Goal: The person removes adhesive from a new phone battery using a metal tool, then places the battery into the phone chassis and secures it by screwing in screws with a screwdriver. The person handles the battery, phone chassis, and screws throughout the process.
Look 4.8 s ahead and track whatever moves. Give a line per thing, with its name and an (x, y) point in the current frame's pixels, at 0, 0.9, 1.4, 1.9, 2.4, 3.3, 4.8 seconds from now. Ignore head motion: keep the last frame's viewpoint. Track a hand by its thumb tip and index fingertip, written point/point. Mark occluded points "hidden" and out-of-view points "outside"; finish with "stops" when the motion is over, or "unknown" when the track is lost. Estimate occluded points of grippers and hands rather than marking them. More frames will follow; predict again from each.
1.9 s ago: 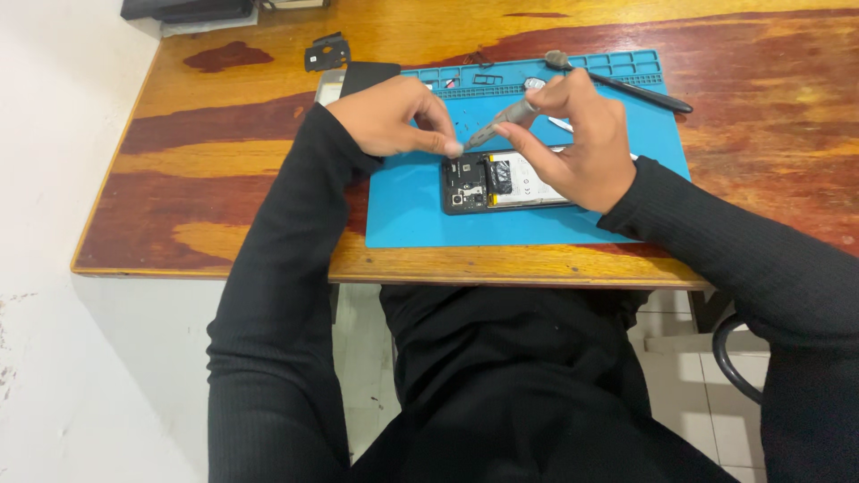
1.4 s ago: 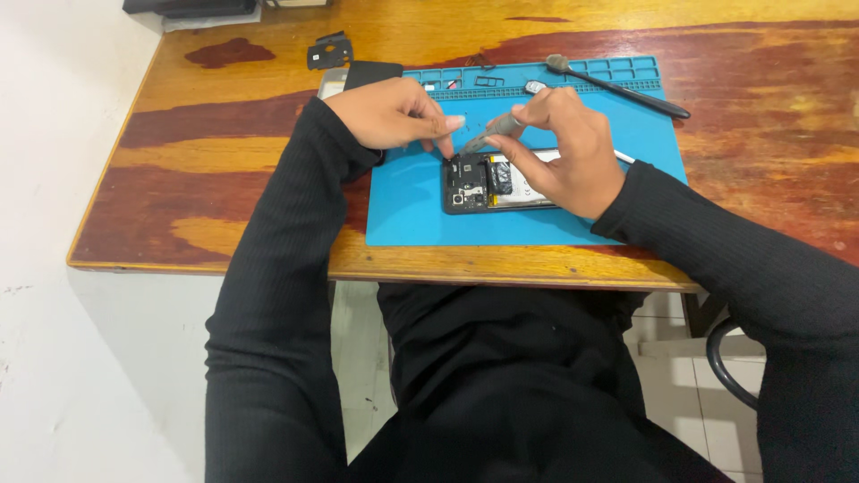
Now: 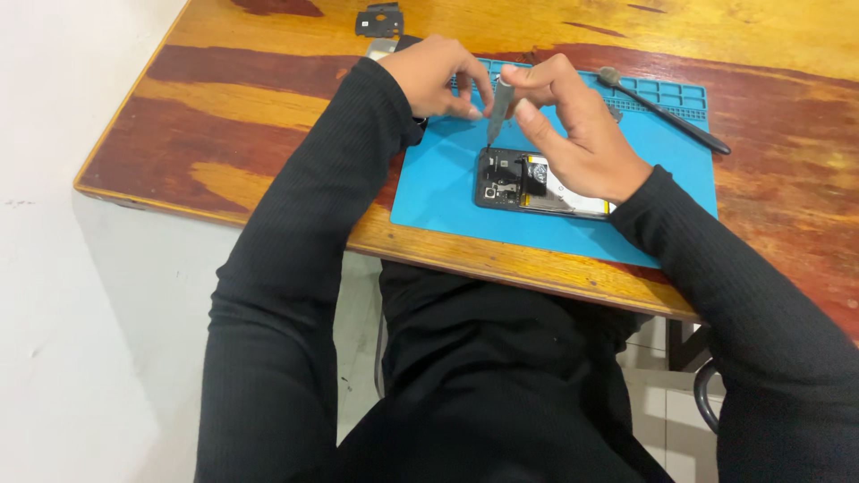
gray precision screwdriver: (499, 107) (498, 94) (571, 49) (553, 67) (555, 60) (548, 57) (545, 61)
left hand: (475, 117)/(486, 98) (466, 124)/(465, 114) (484, 81)/(479, 85) (484, 54)/(477, 77) (482, 50)/(475, 76) (477, 49)/(472, 76) (475, 47)/(466, 75)
right hand: (519, 113)/(514, 85) (502, 94)/(527, 57) (581, 44)/(625, 24) (557, 79)/(621, 59) (563, 71)/(626, 54) (555, 67)/(611, 52) (551, 68)/(608, 53)

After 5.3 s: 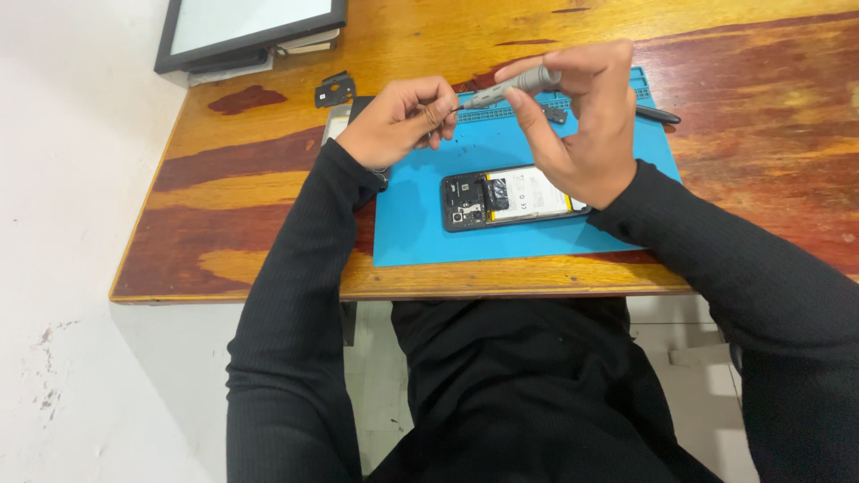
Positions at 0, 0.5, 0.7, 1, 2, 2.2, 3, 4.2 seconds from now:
gray precision screwdriver: (509, 89) (480, 135) (467, 168) (465, 173) (444, 186) (440, 185) (450, 187) (512, 73)
left hand: (450, 101)/(448, 122) (438, 174)/(443, 195) (444, 212)/(438, 221) (446, 216)/(441, 219) (437, 135)/(439, 125) (440, 137)/(450, 124) (465, 135)/(464, 126) (459, 129)/(456, 126)
right hand: (515, 92)/(555, 65) (486, 138)/(510, 99) (472, 169)/(484, 128) (472, 180)/(476, 141) (479, 185)/(440, 160) (499, 170)/(444, 163) (493, 173)/(454, 168) (524, 65)/(545, 38)

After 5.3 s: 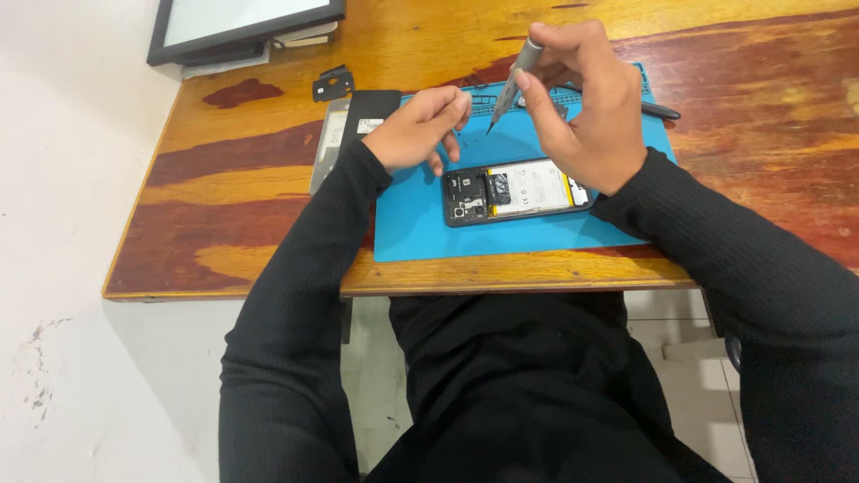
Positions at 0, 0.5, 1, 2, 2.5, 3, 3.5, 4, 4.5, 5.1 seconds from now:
gray precision screwdriver: (514, 83) (520, 71) (517, 65) (522, 63) (521, 62) (515, 79) (490, 149) (491, 150) (497, 144) (504, 134)
left hand: (468, 103)/(464, 125) (465, 94)/(470, 101) (459, 71)/(457, 105) (467, 86)/(462, 108) (463, 76)/(462, 109) (464, 116)/(461, 135) (466, 222)/(476, 215) (471, 217)/(482, 209) (478, 233)/(481, 213) (485, 224)/(480, 213)
right hand: (522, 74)/(544, 42) (530, 63)/(557, 32) (534, 67)/(575, 45) (538, 62)/(575, 43) (540, 63)/(576, 45) (532, 71)/(564, 49) (492, 148)/(502, 113) (495, 147)/(501, 109) (501, 141)/(514, 106) (506, 130)/(519, 93)

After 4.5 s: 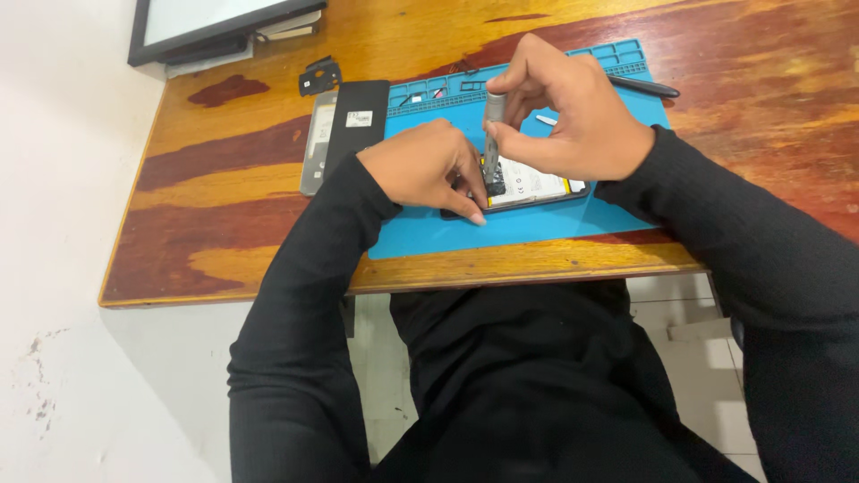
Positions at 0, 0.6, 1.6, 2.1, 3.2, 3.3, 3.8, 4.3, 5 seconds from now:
gray precision screwdriver: (493, 136) (499, 126) (493, 134) (497, 118) (504, 103) (507, 97) (520, 78) (547, 41) (535, 63)
left hand: (477, 225)/(479, 205) (483, 216)/(479, 204) (462, 182)/(452, 168) (459, 230)/(464, 220) (459, 186)/(455, 180) (454, 126)/(446, 128) (433, 111)/(426, 105) (399, 37)/(395, 33) (409, 50)/(403, 44)
right hand: (496, 133)/(507, 97) (500, 121)/(512, 83) (495, 118)/(506, 89) (503, 103)/(510, 69) (510, 90)/(517, 52) (509, 84)/(518, 50) (528, 66)/(540, 45) (565, 23)/(575, 14) (552, 37)/(555, 37)

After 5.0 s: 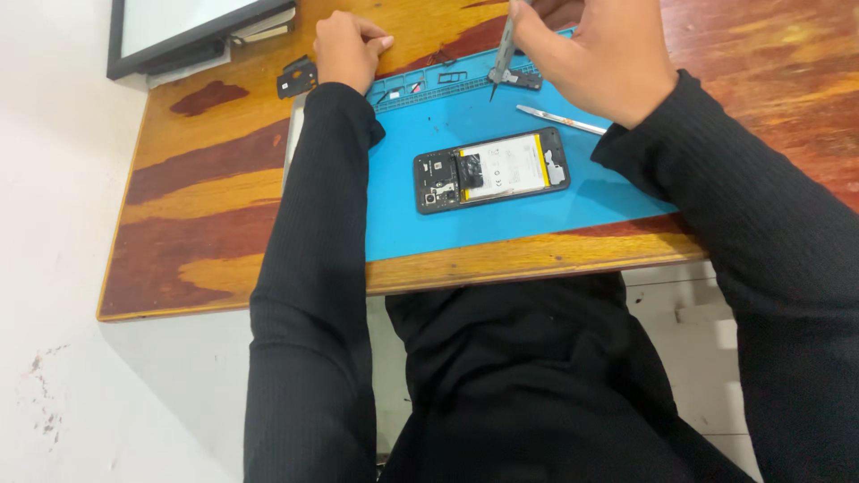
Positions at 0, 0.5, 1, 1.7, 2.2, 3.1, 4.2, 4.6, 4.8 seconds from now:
gray precision screwdriver: (507, 43) (507, 41) (504, 49) (507, 39) (502, 42) (476, 72) (474, 45) (452, 56) (450, 56)
left hand: (388, 36)/(381, 31) (360, 19)/(360, 24) (387, 32)/(375, 39) (388, 30)/(374, 36) (382, 46)/(378, 40) (424, 95)/(414, 102) (377, 31)/(383, 63) (373, 23)/(390, 79) (376, 26)/(394, 66)
right hand: (522, 14)/(527, 13) (525, 22)/(528, 10) (521, 26)/(524, 19) (504, 27)/(521, 13) (506, 28)/outside (483, 69)/(490, 38) (492, 51)/(500, 27) (470, 70)/(505, 46) (470, 66)/(502, 40)

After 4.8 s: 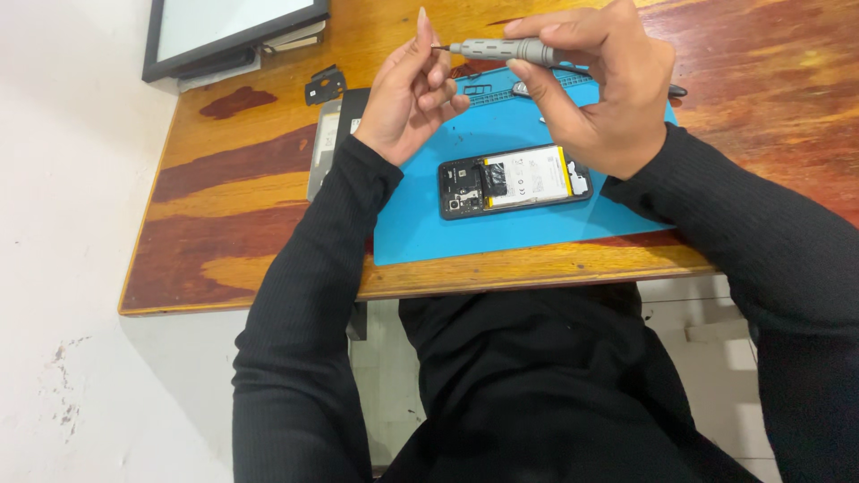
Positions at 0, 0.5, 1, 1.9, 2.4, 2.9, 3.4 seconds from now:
left hand: (415, 24)/(430, 65) (417, 28)/(439, 53) (422, 31)/(445, 53) (424, 32)/(447, 56) (424, 33)/(446, 55) (432, 41)/(448, 65) (431, 40)/(447, 64)

